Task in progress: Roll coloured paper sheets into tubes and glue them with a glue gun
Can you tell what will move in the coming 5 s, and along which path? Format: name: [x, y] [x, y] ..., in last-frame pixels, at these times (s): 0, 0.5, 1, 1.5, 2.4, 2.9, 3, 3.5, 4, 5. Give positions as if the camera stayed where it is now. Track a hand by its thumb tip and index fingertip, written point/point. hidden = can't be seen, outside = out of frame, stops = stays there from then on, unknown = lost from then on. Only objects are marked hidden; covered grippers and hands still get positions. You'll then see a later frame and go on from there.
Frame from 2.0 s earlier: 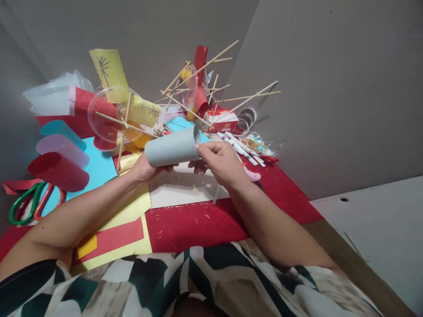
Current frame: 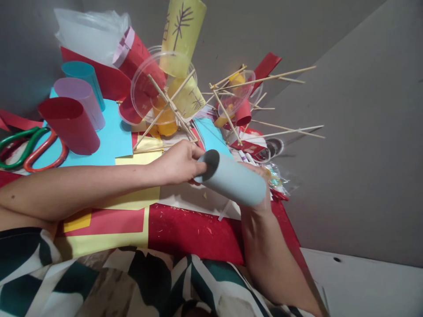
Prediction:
grey paper tube: [233, 179] [229, 176] [216, 169] [218, 156] [218, 158] [198, 161] [198, 164] [215, 161] [207, 132] [253, 145]
left hand: [206, 172]/[210, 177] [215, 177]/[217, 176] [211, 174]/[212, 165] [220, 158]/[215, 147] [222, 163]/[222, 151] [196, 158]/[202, 155] [194, 157]/[200, 158] [217, 170]/[211, 165] [199, 146]/[204, 158] [221, 163]/[224, 175]

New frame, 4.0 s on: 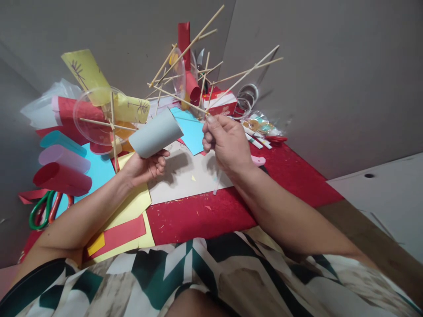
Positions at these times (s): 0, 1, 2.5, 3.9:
grey paper tube: [156, 134] [189, 125] [177, 165] [175, 161]
left hand: [159, 147]/[165, 155] [166, 156]/[184, 161] [185, 184]/[176, 137] [180, 175]/[174, 140]
right hand: [203, 110]/[205, 132] [205, 107]/[206, 119] [178, 159]/[164, 137] [178, 154]/[183, 151]

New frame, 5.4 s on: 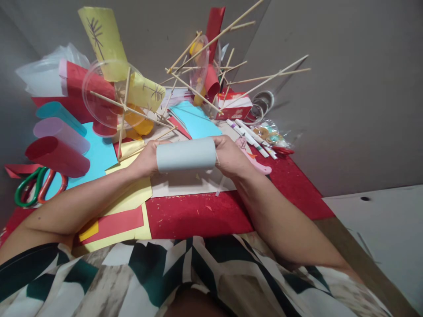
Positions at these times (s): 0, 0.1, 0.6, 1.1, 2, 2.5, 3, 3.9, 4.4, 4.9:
grey paper tube: [186, 156] [184, 157] [185, 159] [185, 160] [185, 161] [197, 171] [198, 161] [178, 145] [176, 145] [174, 145]
right hand: [193, 157]/[195, 158] [194, 157]/[196, 157] [191, 161]/[192, 161] [199, 140]/[199, 143] [196, 160]/[197, 160] [192, 159]/[192, 160] [195, 153]/[197, 158] [224, 127]/[210, 140] [210, 147]/[211, 156] [249, 142]/[239, 156]

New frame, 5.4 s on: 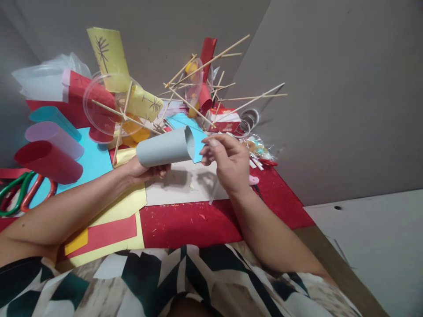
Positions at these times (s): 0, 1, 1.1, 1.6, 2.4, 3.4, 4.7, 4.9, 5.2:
grey paper tube: [165, 147] [184, 162] [184, 163] [211, 136] [181, 135] [181, 144] [181, 149] [180, 149] [175, 151]
left hand: [173, 154]/[174, 156] [172, 171]/[173, 173] [170, 171]/[171, 174] [164, 143]/[167, 151] [176, 149]/[172, 152] [179, 155]/[173, 159] [179, 156]/[176, 154] [178, 156]/[175, 153] [178, 160]/[175, 155]
right hand: [209, 138]/[206, 146] [188, 167]/[189, 167] [188, 167]/[187, 165] [206, 149]/[207, 145] [211, 131]/[205, 147] [196, 144]/[199, 148] [190, 149]/[194, 159] [189, 150]/[193, 161] [183, 155]/[184, 162]

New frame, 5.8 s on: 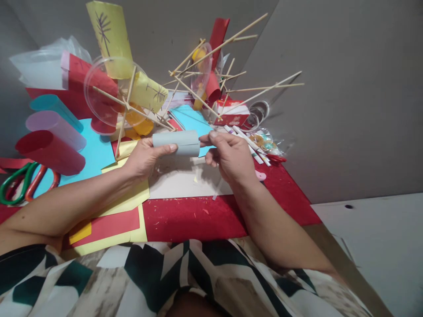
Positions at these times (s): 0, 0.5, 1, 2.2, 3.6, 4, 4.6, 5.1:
grey paper tube: [176, 144] [193, 137] [188, 139] [198, 135] [172, 154] [174, 160] [165, 142] [176, 139]
left hand: [181, 147]/[178, 142] [182, 149]/[178, 141] [178, 140]/[173, 142] [178, 147]/[178, 132] [184, 152]/[184, 143] [177, 159]/[170, 159] [172, 140]/[173, 145] [175, 150]/[176, 157]
right hand: [207, 130]/[201, 144] [207, 134]/[211, 144] [204, 136]/[207, 146] [211, 131]/[211, 138] [185, 159]/[190, 162] [184, 161]/[192, 165] [207, 129]/[198, 144] [187, 154]/[189, 157]

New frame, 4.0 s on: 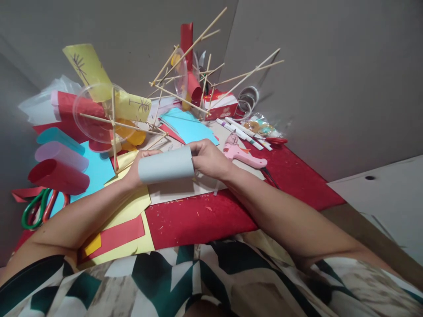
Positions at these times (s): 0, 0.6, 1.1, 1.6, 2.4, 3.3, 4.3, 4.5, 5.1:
grey paper tube: [166, 165] [155, 150] [163, 145] [172, 143] [169, 147] [171, 149] [179, 152] [180, 162] [60, 164]
left hand: [168, 163]/[163, 164] [160, 146]/[164, 151] [165, 155]/[168, 162] [167, 154]/[165, 150] [168, 153]/[167, 154] [169, 151]/[167, 155] [168, 163]/[173, 140] [174, 180]/[180, 178] [28, 154]/[31, 166]
right hand: [174, 164]/[183, 166] [185, 131]/[184, 146] [173, 157]/[178, 160] [180, 144]/[189, 150] [173, 154]/[184, 160] [173, 151]/[186, 161] [188, 148]/[198, 159] [181, 157]/[195, 168] [171, 166]/[183, 175]

